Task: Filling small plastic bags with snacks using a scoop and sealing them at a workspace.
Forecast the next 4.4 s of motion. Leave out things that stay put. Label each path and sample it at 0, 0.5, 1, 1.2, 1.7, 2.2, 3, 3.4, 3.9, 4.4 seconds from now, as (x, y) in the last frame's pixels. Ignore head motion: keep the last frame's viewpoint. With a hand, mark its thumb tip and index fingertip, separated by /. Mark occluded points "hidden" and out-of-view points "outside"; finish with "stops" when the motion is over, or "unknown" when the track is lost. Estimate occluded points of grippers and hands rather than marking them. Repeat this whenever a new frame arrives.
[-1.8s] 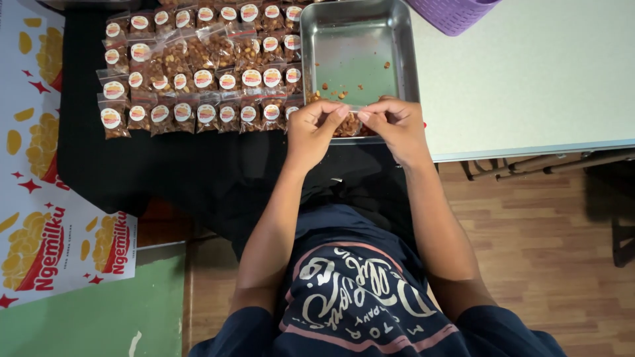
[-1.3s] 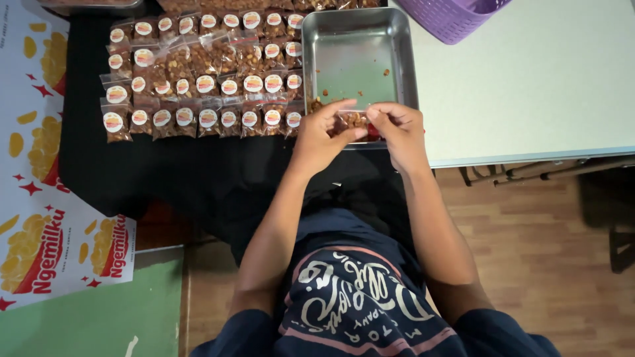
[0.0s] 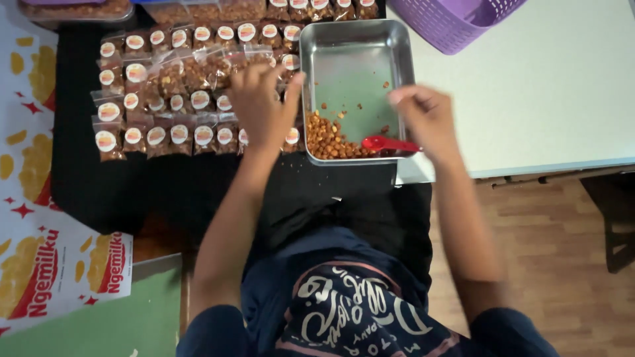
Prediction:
small clear zip bag with red strip: hidden hidden hidden hidden hidden outside (369, 63) (353, 117) (340, 142) (346, 137)
left hand: (299, 73)/(284, 65) (291, 89)/(291, 100) (290, 99)/(292, 113) (290, 101)/(291, 113) (288, 102)/(289, 117) (291, 101)/(291, 113) (318, 99)/(314, 87) (329, 125)/(333, 119) (339, 137)/(341, 135) (335, 140)/(339, 136)
right hand: (393, 97)/(388, 97) outside outside outside outside outside (398, 51)/(387, 55) (366, 98)/(368, 84) (338, 136)/(345, 131) (348, 134)/(347, 136)

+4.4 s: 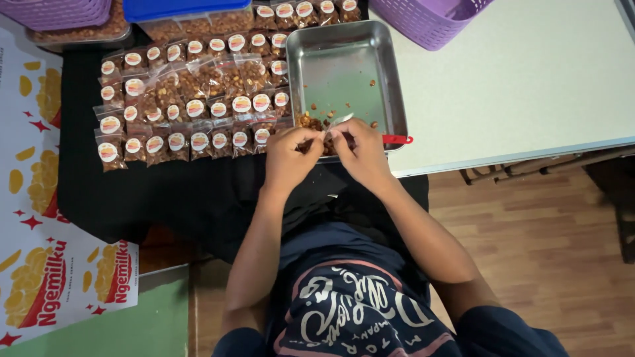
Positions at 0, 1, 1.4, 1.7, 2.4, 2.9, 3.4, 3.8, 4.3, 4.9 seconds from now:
small clear zip bag with red strip: (330, 134) (326, 144) (320, 143) (322, 140) (326, 141) (325, 142) (323, 140) (324, 140) (322, 142) (284, 137)
red plastic scoop: (391, 139) (391, 139) (391, 139) (391, 139) (391, 139) (391, 139) (391, 139) (391, 139) (391, 139) (377, 137)
left hand: (320, 137)/(323, 134) (342, 164)/(341, 121) (341, 157)/(332, 121) (339, 154)/(329, 119) (340, 157)/(327, 116) (328, 160)/(327, 122) (305, 133)/(299, 107) (339, 169)/(328, 114) (335, 146)/(331, 123) (304, 142)/(282, 113)
right hand: (333, 131)/(331, 134) (339, 138)/(338, 140) (329, 148)/(330, 142) (338, 139)/(329, 140) (351, 140)/(331, 135) (349, 142)/(332, 147) (349, 142)/(324, 141) (345, 142)/(321, 132) (337, 145)/(321, 147) (395, 133)/(406, 108)

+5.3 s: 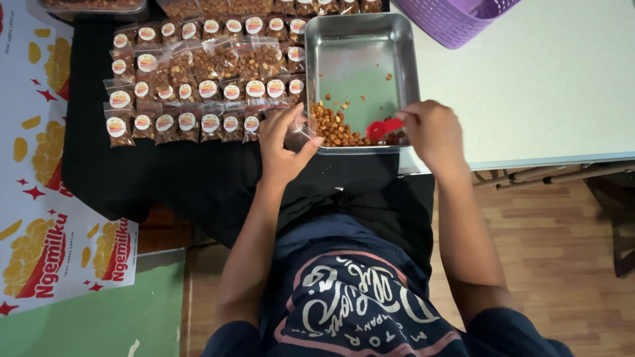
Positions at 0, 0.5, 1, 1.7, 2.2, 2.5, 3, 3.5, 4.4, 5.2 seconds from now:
red plastic scoop: (387, 127) (361, 129) (371, 124) (344, 120) (317, 124) (355, 112) (344, 136) (372, 118) (362, 126) (368, 117)
left hand: (320, 137)/(301, 105) (323, 140)/(304, 107) (326, 141)/(306, 109) (331, 145)/(313, 114) (320, 139)/(307, 113) (299, 134)/(293, 106) (302, 136)/(292, 105) (309, 138)/(294, 106) (319, 142)/(300, 107) (320, 142)/(304, 112)
right hand: (401, 118)/(401, 118) (367, 131)/(364, 124) (380, 123)/(379, 115) (356, 121)/(353, 110) (333, 124)/(330, 120) (370, 118)/(373, 105) (358, 137)/(354, 127) (385, 121)/(382, 111) (372, 127)/(370, 121) (379, 120)/(382, 110)

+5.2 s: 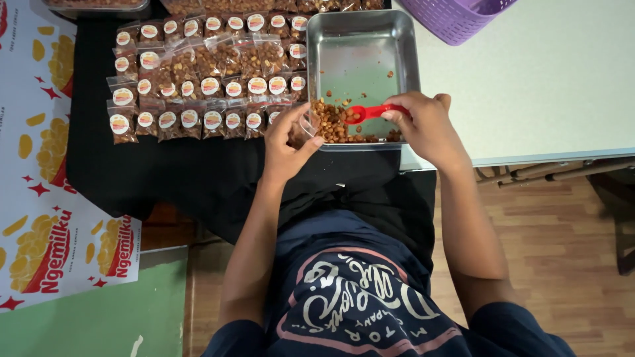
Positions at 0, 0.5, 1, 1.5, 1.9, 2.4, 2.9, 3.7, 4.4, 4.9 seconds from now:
red plastic scoop: (370, 112) (350, 115) (334, 119) (349, 110) (377, 114) (359, 119) (364, 114) (326, 117) (369, 103) (341, 88)
left hand: (322, 138)/(306, 107) (331, 140)/(310, 105) (331, 141)/(313, 110) (323, 137)/(305, 106) (317, 132)/(301, 104) (321, 135)/(305, 104) (322, 135)/(303, 102) (325, 137)/(306, 104) (300, 124)/(293, 101) (308, 129)/(291, 97)
right hand: (381, 116)/(384, 106) (362, 120)/(362, 108) (344, 124)/(345, 109) (366, 120)/(361, 101) (391, 121)/(391, 109) (370, 124)/(368, 115) (376, 117)/(375, 111) (338, 120)/(337, 112) (378, 105)/(380, 98) (356, 89)/(351, 88)

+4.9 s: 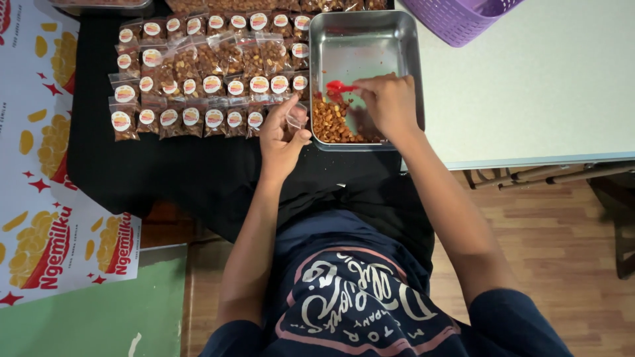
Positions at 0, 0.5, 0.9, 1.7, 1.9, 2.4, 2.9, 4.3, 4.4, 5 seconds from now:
red plastic scoop: (343, 88) (350, 105) (357, 112) (358, 113) (357, 112) (359, 106) (340, 104) (377, 124) (370, 124) (365, 122)
left hand: (310, 129)/(293, 97) (314, 130)/(292, 95) (315, 129)/(293, 94) (319, 134)/(300, 101) (322, 134)/(302, 100) (322, 132)/(303, 100) (325, 135)/(305, 101) (297, 123)/(287, 96) (301, 123)/(289, 96) (317, 136)/(301, 106)
right hand: (358, 90)/(353, 89) (371, 107)/(358, 106) (373, 113)/(364, 110) (375, 109)/(364, 111) (373, 106)/(363, 110) (380, 97)/(370, 100) (365, 97)/(350, 98) (393, 117)/(390, 115) (387, 118)/(382, 116) (382, 112)/(374, 117)

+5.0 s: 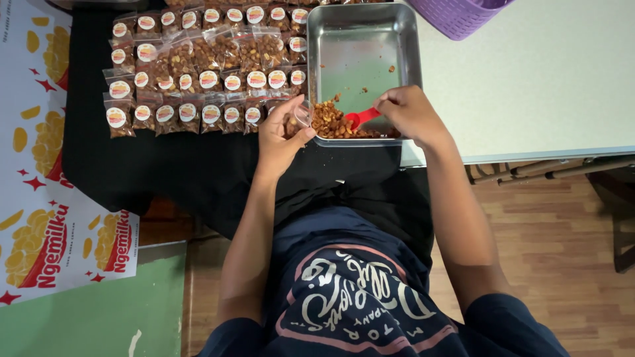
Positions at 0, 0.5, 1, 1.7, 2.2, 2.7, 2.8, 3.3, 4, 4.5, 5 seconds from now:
red plastic scoop: (363, 117) (358, 99) (323, 107) (375, 106) (399, 114) (362, 128) (360, 124) (389, 125) (370, 118) (347, 99) (319, 113)
left hand: (315, 132)/(298, 102) (318, 134)/(301, 103) (321, 137)/(303, 101) (316, 131)/(300, 100) (317, 129)/(300, 97) (316, 131)/(300, 98) (316, 130)/(299, 97) (317, 131)/(300, 98) (319, 131)/(300, 95) (320, 134)/(302, 98) (326, 138)/(307, 100)
right hand: (380, 107)/(372, 112) (381, 87)/(369, 89) (343, 109)/(329, 103) (389, 103)/(386, 100) (421, 117)/(413, 120) (377, 129)/(373, 131) (378, 126)/(371, 129) (409, 123)/(401, 123) (388, 105)/(380, 109) (369, 87)/(359, 92) (337, 112)/(332, 109)

